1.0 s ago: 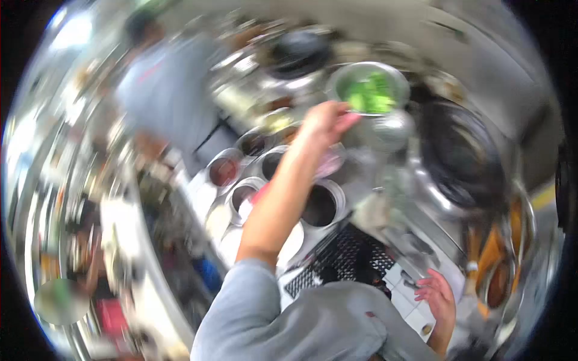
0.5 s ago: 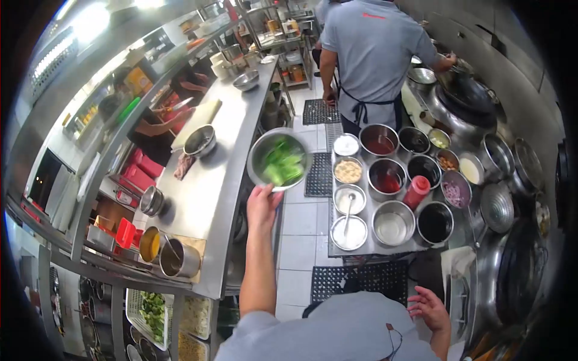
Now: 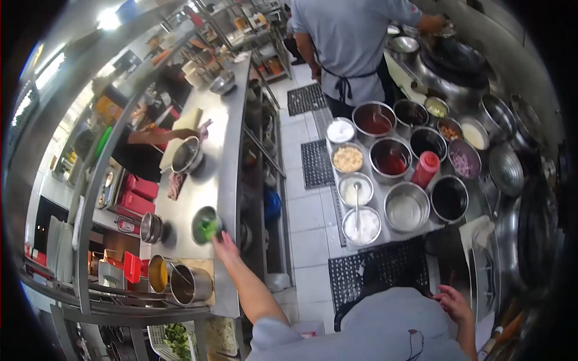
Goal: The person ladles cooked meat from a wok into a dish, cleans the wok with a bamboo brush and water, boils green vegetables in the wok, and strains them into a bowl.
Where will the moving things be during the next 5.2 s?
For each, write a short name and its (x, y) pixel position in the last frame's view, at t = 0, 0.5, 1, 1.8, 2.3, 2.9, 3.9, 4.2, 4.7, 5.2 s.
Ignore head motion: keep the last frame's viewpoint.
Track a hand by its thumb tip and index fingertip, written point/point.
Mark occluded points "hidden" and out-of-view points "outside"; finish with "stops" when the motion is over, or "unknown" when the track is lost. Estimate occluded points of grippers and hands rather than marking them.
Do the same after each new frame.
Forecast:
perforated steel skimmer: (507, 171) (507, 171) (507, 171) (518, 162) (536, 154) (505, 175) stops
bamboo wok brush: (502, 332) (502, 332) (502, 332) hidden hidden (544, 252) hidden hidden (504, 322) (501, 317)
left hand: (214, 235)/(220, 237) (453, 288)/(464, 262) (513, 242)/(519, 228) (501, 222)/(501, 216) (518, 204)/(518, 193) (489, 198)/(487, 189) (534, 277)/(534, 267) (549, 254)/(550, 242) unknown
right hand: (443, 299)/(442, 287) (433, 305)/(435, 295) (494, 337)/(502, 333) unknown

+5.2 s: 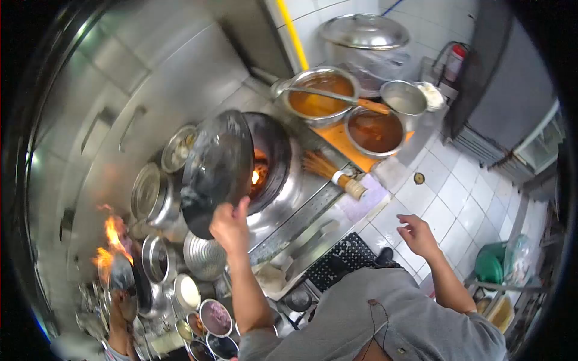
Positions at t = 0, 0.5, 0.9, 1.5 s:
black wok: (218, 173) (277, 157) (384, 152) hidden
left hand: (245, 199)/(232, 216) (284, 188)/(270, 194) (452, 220)/(451, 209) (491, 158)/(489, 153)
right hand: (402, 229)/(401, 219) (443, 291)/(441, 290) (440, 300)/(437, 303) (486, 276)/(483, 277)

